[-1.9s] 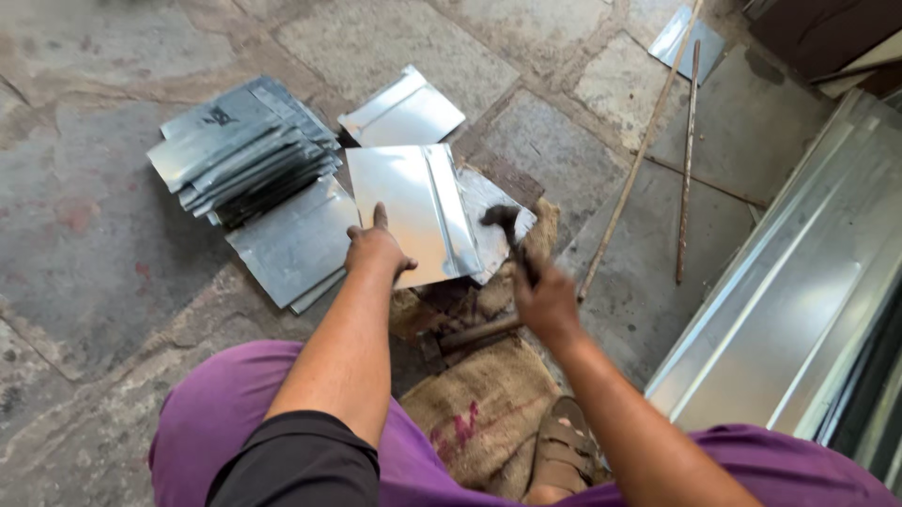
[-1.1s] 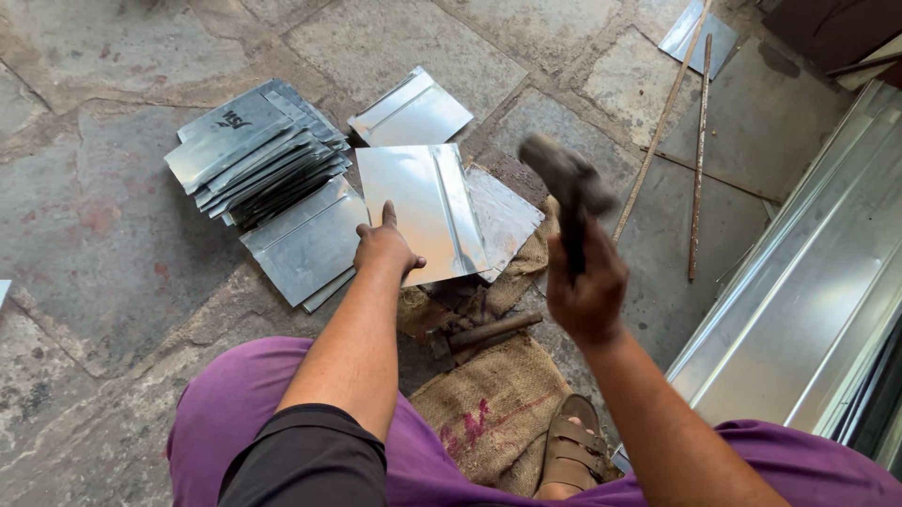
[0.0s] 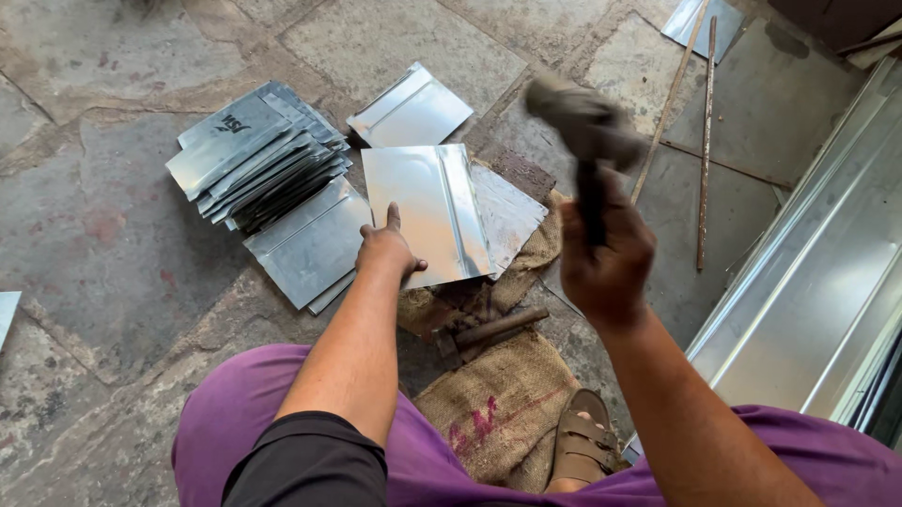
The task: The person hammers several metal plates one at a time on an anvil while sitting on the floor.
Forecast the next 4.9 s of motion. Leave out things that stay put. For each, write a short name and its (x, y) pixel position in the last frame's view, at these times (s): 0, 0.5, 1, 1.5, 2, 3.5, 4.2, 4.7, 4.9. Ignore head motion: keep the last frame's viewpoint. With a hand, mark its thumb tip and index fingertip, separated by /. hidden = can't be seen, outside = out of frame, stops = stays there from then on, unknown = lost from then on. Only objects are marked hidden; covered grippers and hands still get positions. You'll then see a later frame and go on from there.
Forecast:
ball-peen hammer: (589, 172) (547, 179) (514, 205) (509, 239) (506, 245) (602, 151) (583, 199) (626, 134) (505, 227)
right hand: (568, 219)/(585, 185) (547, 216)/(551, 191) (524, 241)/(524, 224) (518, 263)/(522, 247) (516, 257)/(523, 240) (571, 205)/(589, 171) (553, 227)/(564, 201) (587, 200)/(611, 161) (517, 246)/(525, 211)

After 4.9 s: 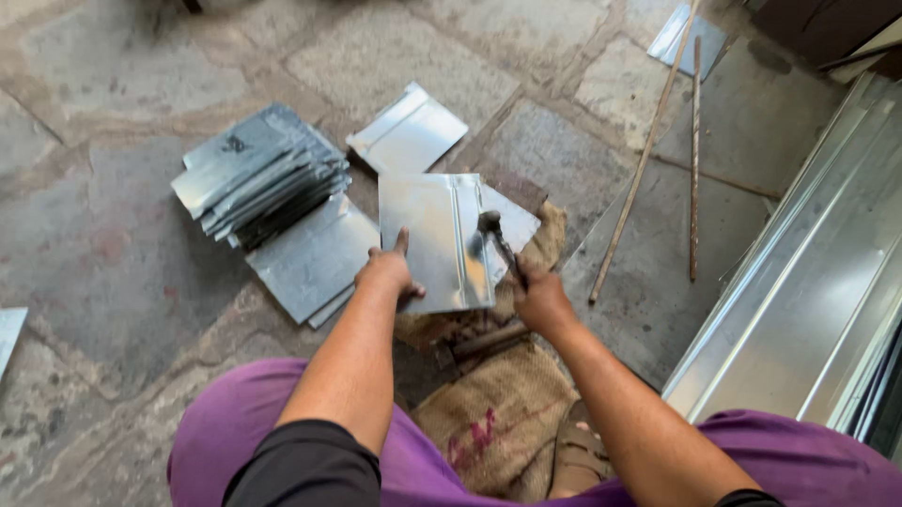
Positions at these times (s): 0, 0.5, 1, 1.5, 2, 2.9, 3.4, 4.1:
ball-peen hammer: (502, 245) (567, 217) (614, 168) (574, 135) (528, 165) (513, 223) (570, 185) (504, 224)
seamed metal plate: (435, 241) (437, 244) (435, 247) (433, 249) (432, 251) (428, 255) stops
left hand: (425, 296)/(402, 224) (426, 300)/(403, 227) (423, 303)/(402, 228) (422, 306)/(401, 228) (416, 308)/(401, 230) (408, 311)/(398, 233) (404, 316)/(397, 237) (401, 319)/(398, 238)
right hand: (514, 263)/(521, 229) (546, 234)/(552, 209) (573, 218)/(595, 186) (561, 198)/(583, 159) (541, 205)/(551, 174) (506, 242)/(512, 220) (547, 214)/(555, 188) (508, 250)/(503, 237)

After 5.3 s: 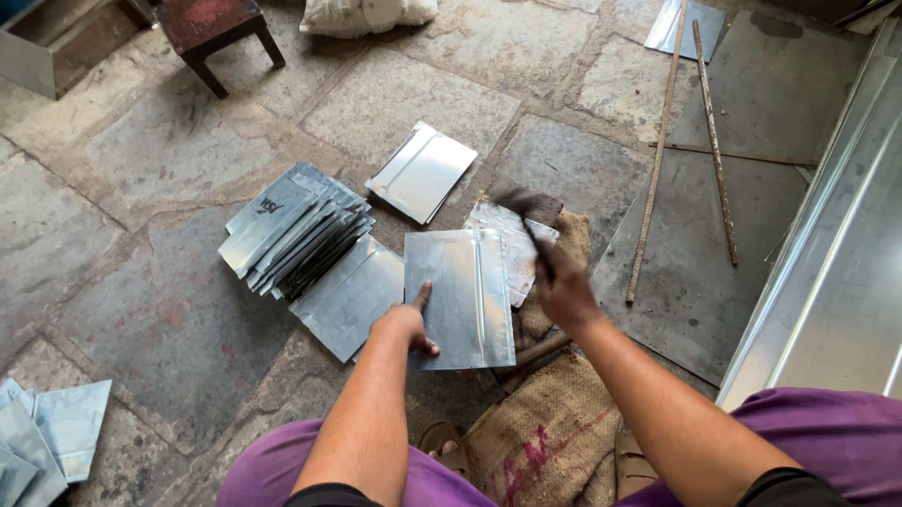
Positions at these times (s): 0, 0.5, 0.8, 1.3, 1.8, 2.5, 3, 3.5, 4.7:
ball-peen hammer: (533, 232) (555, 182) (528, 185) (527, 225) (534, 245) (544, 193) (547, 197) (533, 228) (542, 218)
seamed metal plate: (458, 297) (459, 298) (459, 300) (462, 300) (464, 299) (467, 296) (467, 292) (467, 287) (463, 271)
left hand: (436, 356)/(426, 278) (436, 358)/(426, 278) (436, 362)/(427, 280) (444, 361)/(430, 279) (446, 358)/(431, 275) (454, 358)/(432, 275) (457, 353)/(431, 272) (460, 346)/(430, 269) (465, 330)/(424, 259)
right hand: (531, 256)/(527, 232) (550, 220)/(553, 193) (543, 217)/(547, 206) (545, 249)/(543, 233) (547, 268)/(550, 256) (557, 227)/(556, 215) (562, 233)/(558, 224) (551, 253)/(547, 255) (556, 252)/(556, 227)

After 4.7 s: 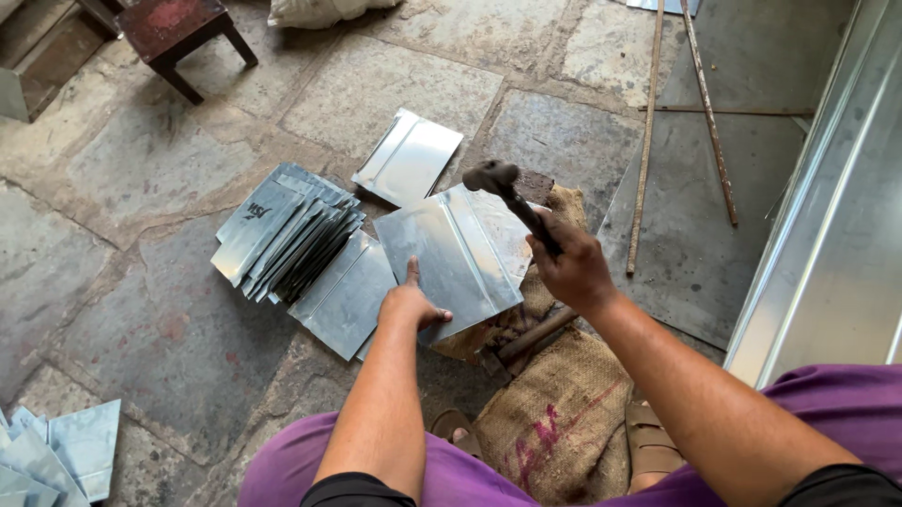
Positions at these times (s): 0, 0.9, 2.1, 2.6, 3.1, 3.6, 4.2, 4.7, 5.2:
ball-peen hammer: (517, 206) (529, 226) (638, 161) (867, 129) (731, 140) (822, 246) (661, 191) (583, 175) (558, 190)
seamed metal plate: (445, 262) (441, 254) (445, 227) (485, 240) (471, 238) (460, 232) (464, 232) (466, 233) (469, 237)
left hand: (451, 321)/(406, 253) (455, 305)/(401, 247) (426, 228)/(419, 230) (438, 240)/(447, 238) (479, 264)/(450, 285) (459, 260)/(405, 257) (460, 263)/(410, 259) stops
right hand: (533, 238)/(532, 214) (550, 260)/(545, 237) (620, 210)/(622, 220) (772, 165)/(759, 173) (676, 187)/(683, 194) (745, 227)/(743, 213) (588, 223)/(594, 229) (564, 226)/(571, 224) (569, 238)/(570, 228)

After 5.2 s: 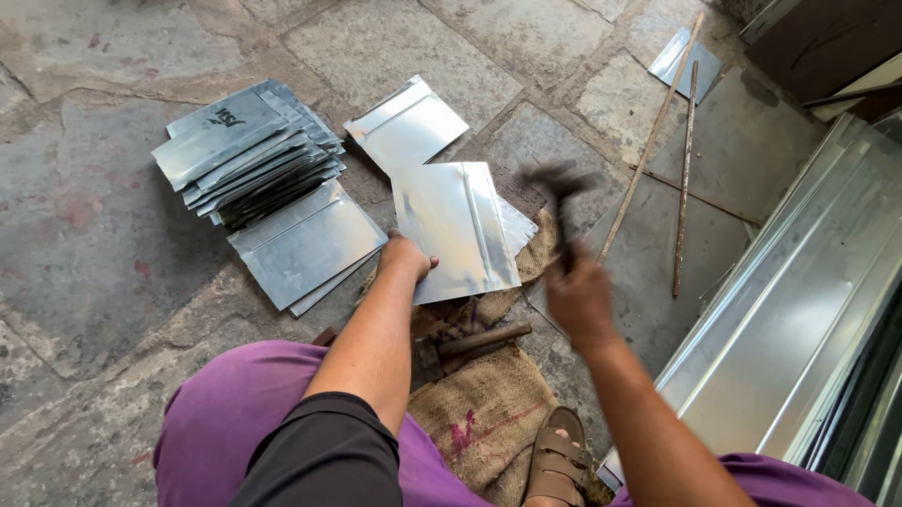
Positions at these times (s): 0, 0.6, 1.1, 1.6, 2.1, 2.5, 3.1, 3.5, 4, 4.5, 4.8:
ball-peen hammer: (562, 214) (552, 209) (518, 243) (502, 259) (607, 254) (617, 171) (571, 181) (501, 252) (536, 242) (647, 225) (505, 238)
seamed metal plate: (455, 231) (455, 234) (455, 237) (455, 240) (455, 243) (456, 246) (454, 249) (452, 256) (450, 261) stops
left hand: (438, 259)/(383, 228) (440, 261)/(382, 227) (440, 266)/(383, 228) (440, 271)/(384, 230) (439, 275)/(384, 231) (440, 279)/(385, 230) (436, 285)/(383, 232) (434, 290)/(381, 235) (432, 295)/(382, 241) (424, 296)/(386, 248) (426, 295)/(387, 249)
right hand: (557, 262)/(560, 253) (552, 256)/(554, 253) (530, 289)/(533, 285) (513, 294)/(520, 270) (559, 251)/(558, 255) (583, 218)/(584, 225) (556, 226)/(557, 228) (513, 288)/(513, 283) (526, 259)/(527, 253) (574, 230)/(578, 231) (515, 281)/(519, 275)

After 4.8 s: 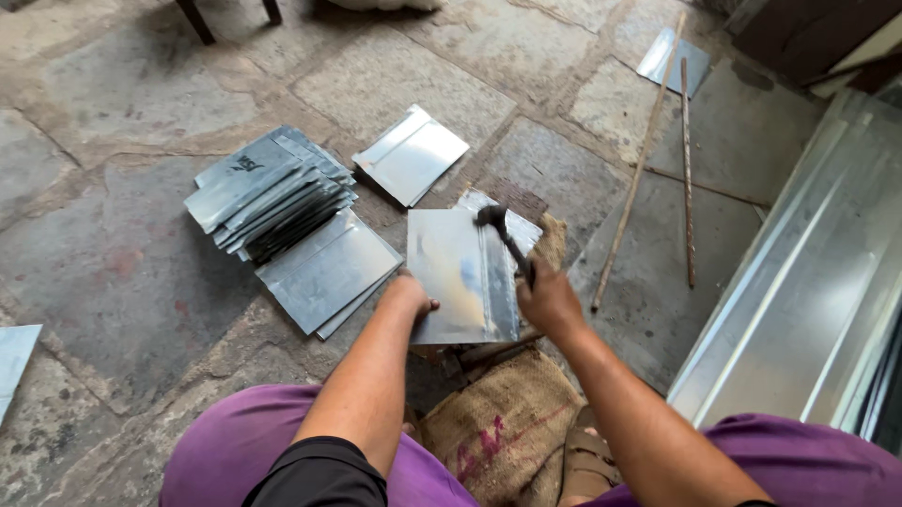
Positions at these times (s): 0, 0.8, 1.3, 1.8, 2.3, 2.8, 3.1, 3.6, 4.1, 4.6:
ball-peen hammer: (509, 242) (579, 162) (513, 212) (505, 237) (532, 220) (500, 222) (535, 162) (533, 169) (520, 185) (543, 237)
left hand: (441, 305)/(400, 266) (440, 306)/(401, 272) (439, 306)/(401, 272) (439, 307)/(402, 274) (438, 306)/(402, 276) (436, 307)/(399, 276) (435, 306)/(397, 279) (434, 305)/(396, 277) (435, 307)/(393, 274) (424, 276)/(403, 267)
right hand: (523, 282)/(526, 276) (559, 206)/(565, 209) (523, 256)/(525, 255) (517, 274)/(521, 264) (524, 242)/(525, 253) (514, 256)/(513, 246) (534, 212)/(537, 206) (534, 218)/(534, 209) (523, 224)/(524, 217) (534, 247)/(535, 253)

